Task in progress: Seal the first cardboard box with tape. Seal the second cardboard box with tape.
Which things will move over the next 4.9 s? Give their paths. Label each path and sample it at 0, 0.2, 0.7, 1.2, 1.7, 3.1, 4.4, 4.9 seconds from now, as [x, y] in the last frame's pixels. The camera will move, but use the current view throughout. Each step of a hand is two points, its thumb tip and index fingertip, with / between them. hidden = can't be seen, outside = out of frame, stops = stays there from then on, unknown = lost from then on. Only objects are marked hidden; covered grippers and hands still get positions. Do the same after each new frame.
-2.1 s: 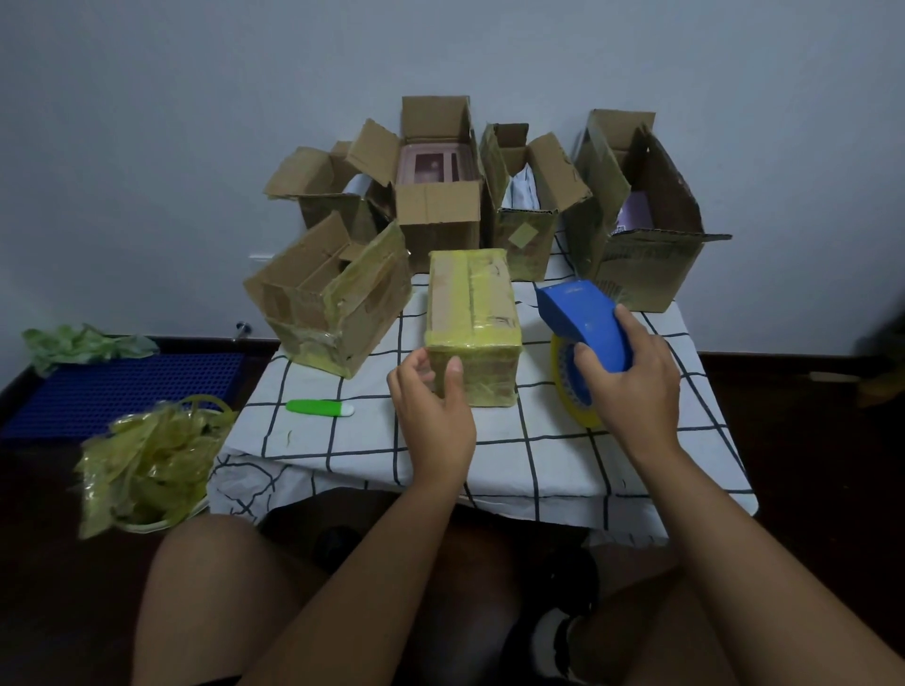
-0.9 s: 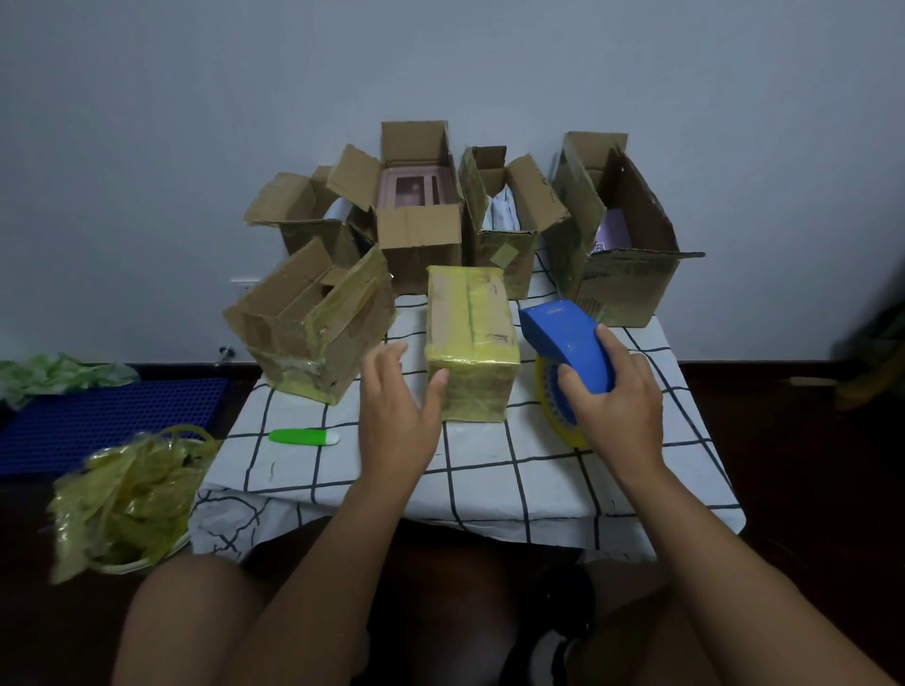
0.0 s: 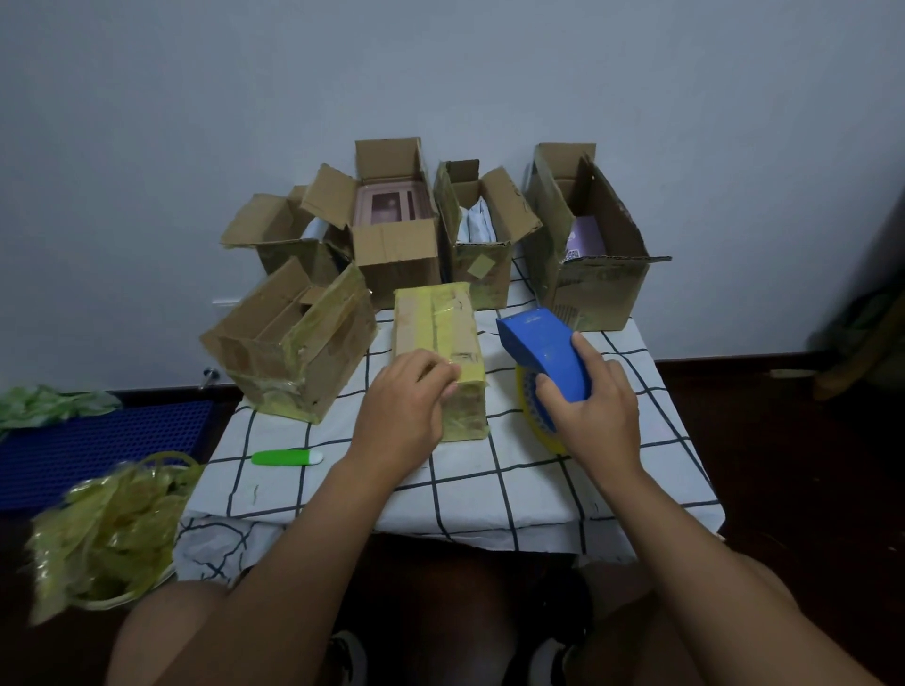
blue tape dispenser with yellowish tape roll: [544, 369] [544, 369] [543, 368] [542, 367] [542, 369] [609, 323] [666, 314] [511, 346]
small cardboard box covered in yellow tape: [441, 356] [441, 355] [413, 330] [413, 319] [401, 314] stops
brown cardboard box with glossy tape on its flaps: [294, 344] [294, 344] [294, 344] [294, 344] [294, 344] [431, 323] [515, 445] [501, 457]
left hand: [454, 384]/[456, 371] [482, 381]/[478, 363] [444, 347]/[446, 329] [436, 324]/[441, 295] [334, 352]/[277, 299] [396, 338]/[327, 280] [461, 418]/[445, 393] [425, 414]/[438, 394]
right hand: [546, 374]/[580, 330] [544, 375]/[581, 330] [545, 376]/[579, 330] [542, 374]/[577, 329] [541, 372]/[575, 330] [604, 330]/[665, 281] [674, 320]/[729, 269] [535, 347]/[524, 278]

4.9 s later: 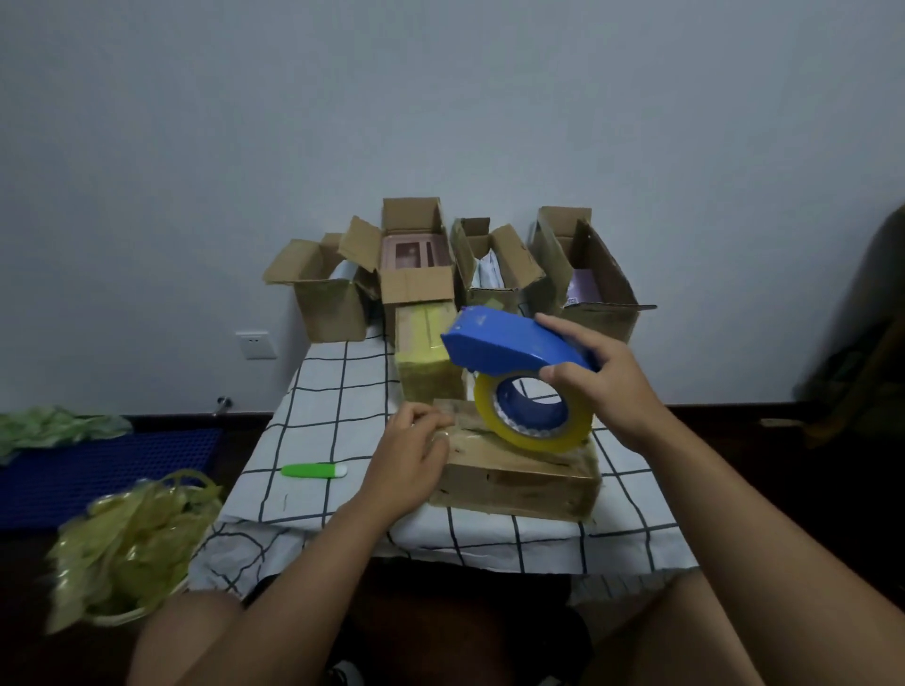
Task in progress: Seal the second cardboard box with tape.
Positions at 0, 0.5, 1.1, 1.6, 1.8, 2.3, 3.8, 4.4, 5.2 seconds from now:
blue tape dispenser with yellowish tape roll: [523, 371] [505, 379] [507, 377] [503, 381] [521, 385] [536, 400] [499, 396] [457, 401] [534, 405]
brown cardboard box with glossy tape on its flaps: [512, 467] [507, 464] [507, 464] [507, 464] [507, 464] [507, 464] [474, 459] [453, 465] [464, 458]
left hand: [445, 432]/[455, 416] [426, 381]/[447, 378] [437, 383]/[448, 380] [427, 390]/[438, 386] [420, 390]/[430, 390] [415, 412]/[417, 417] [437, 444]/[399, 394] [433, 477]/[412, 412] [429, 477]/[413, 406]
right hand: [543, 372]/[535, 317] [532, 375]/[505, 329] [533, 372]/[509, 330] [524, 377]/[496, 330] [537, 373]/[501, 335] [534, 381]/[501, 354] [496, 377]/[468, 347] [445, 399]/[428, 356] [514, 390]/[490, 364]

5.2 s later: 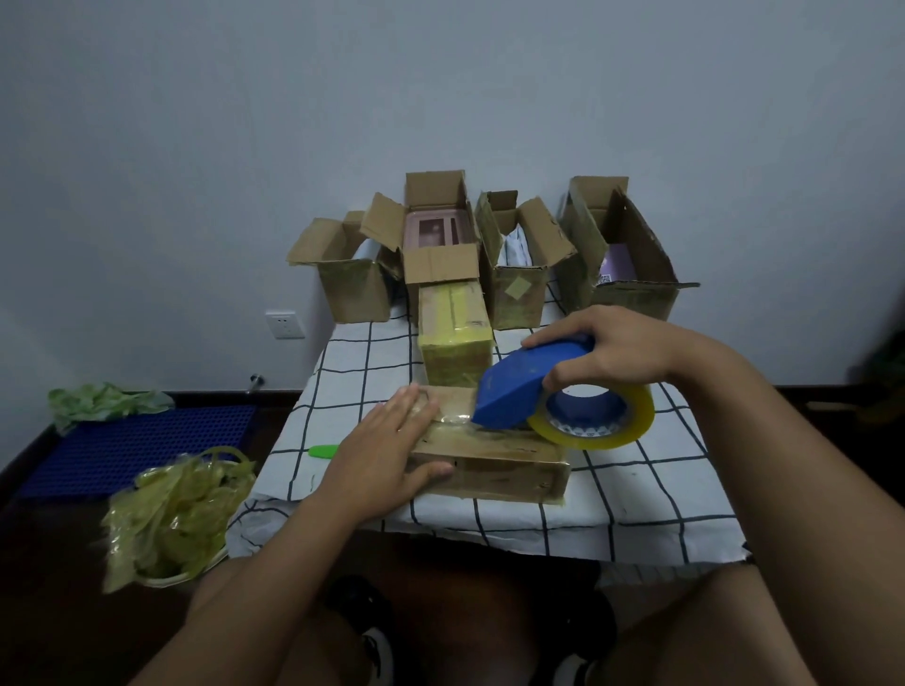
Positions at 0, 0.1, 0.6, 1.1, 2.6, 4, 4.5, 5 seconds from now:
blue tape dispenser with yellowish tape roll: [563, 392] [562, 392] [558, 391] [556, 392] [636, 414] [563, 419] [625, 423] [576, 422]
brown cardboard box with glossy tape on its flaps: [488, 446] [488, 445] [485, 445] [482, 445] [490, 441] [418, 433] stops
left hand: [453, 463]/[436, 390] [452, 463]/[435, 391] [453, 461]/[435, 420] [494, 464]/[477, 394] [545, 473]/[516, 406] [515, 455]/[490, 388] [513, 452]/[487, 391] [505, 469]/[502, 398]
right hand: [541, 376]/[516, 348] [540, 377]/[513, 349] [536, 373]/[512, 349] [533, 372]/[508, 348] [626, 400]/[597, 367] [560, 418]/[543, 375] [624, 418]/[596, 378] [548, 417]/[524, 391]

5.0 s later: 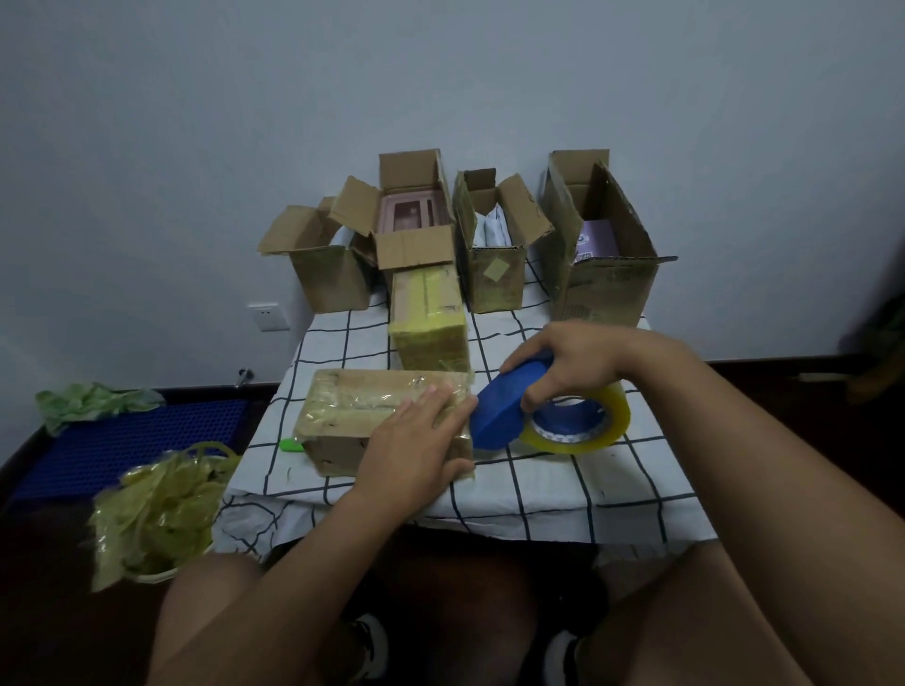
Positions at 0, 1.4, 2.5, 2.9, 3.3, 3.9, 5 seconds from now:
blue tape dispenser with yellowish tape roll: [549, 405] [552, 374] [575, 375] [592, 320] [511, 334] [523, 334] [610, 329]
brown cardboard box with glossy tape on its flaps: [386, 421] [386, 421] [449, 418] [454, 414] [457, 413] [458, 412] [523, 380]
left hand: [479, 455]/[475, 382] [467, 441]/[473, 418] [500, 458]/[487, 392] [502, 438]/[472, 387] [459, 433]/[429, 384] [434, 430]/[397, 377] [509, 416]/[504, 405]
right hand: [519, 401]/[496, 375] [537, 361]/[554, 319] [572, 359]/[596, 331] [590, 309]/[630, 274] [511, 328]/[538, 283] [528, 325]/[553, 283] [617, 322]/[649, 280]

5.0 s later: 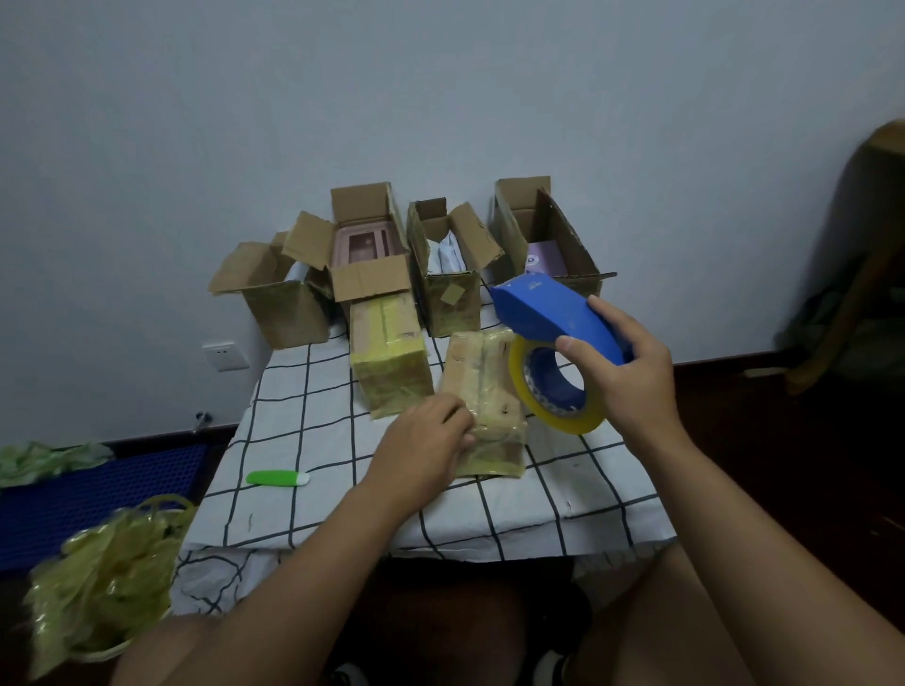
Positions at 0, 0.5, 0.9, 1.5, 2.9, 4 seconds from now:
blue tape dispenser with yellowish tape roll: [557, 347] [577, 357] [582, 368] [596, 365] [540, 398] [606, 405]
left hand: [472, 438]/[465, 428] [507, 441]/[502, 404] [506, 443]/[497, 413] [512, 427]/[516, 419] [421, 352]/[469, 391] [466, 409]/[449, 401]
right hand: [563, 340]/[588, 298] [583, 352]/[608, 311] [586, 366]/[612, 323] [607, 361]/[626, 316] [578, 381]/[545, 340] [608, 403]/[586, 356]

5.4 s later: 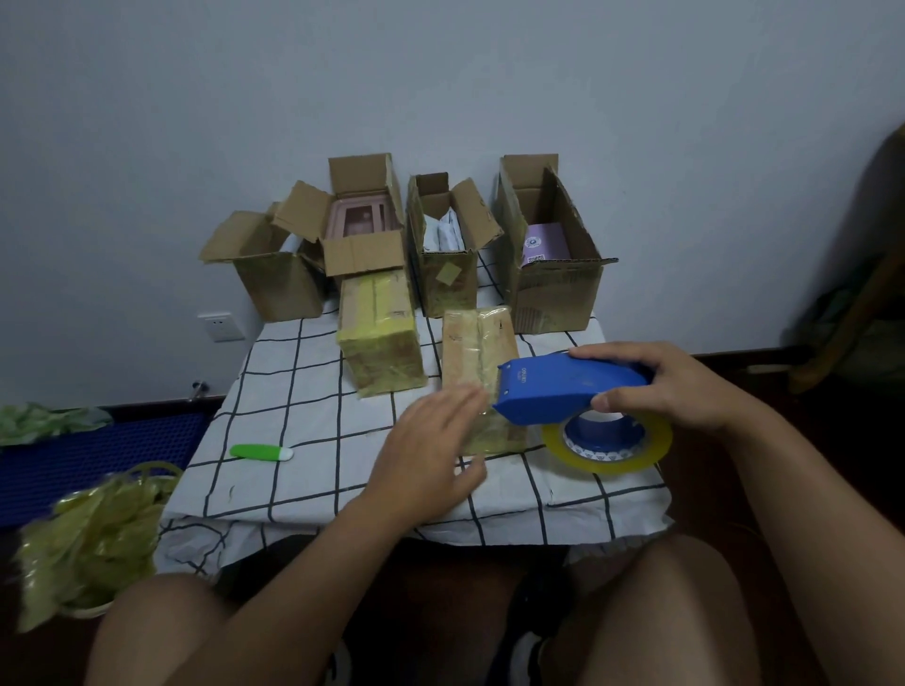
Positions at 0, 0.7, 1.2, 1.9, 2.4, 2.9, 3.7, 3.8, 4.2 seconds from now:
blue tape dispenser with yellowish tape roll: [585, 406] [561, 405] [614, 416] [611, 421] [593, 397] [577, 359] [559, 366] stops
left hand: [480, 452]/[479, 392] [469, 426]/[469, 411] [453, 433]/[474, 407] [474, 427]/[493, 400] [476, 432]/[498, 404] [490, 440]/[498, 399] [495, 406]/[495, 403] [498, 407]/[495, 404] [508, 415]/[489, 411]
right hand: [592, 399]/[565, 353] [563, 398]/[548, 354] [621, 411]/[601, 364] [612, 420]/[590, 371] [563, 386]/[541, 363] [566, 342]/[582, 304] [555, 373]/[593, 338] stops

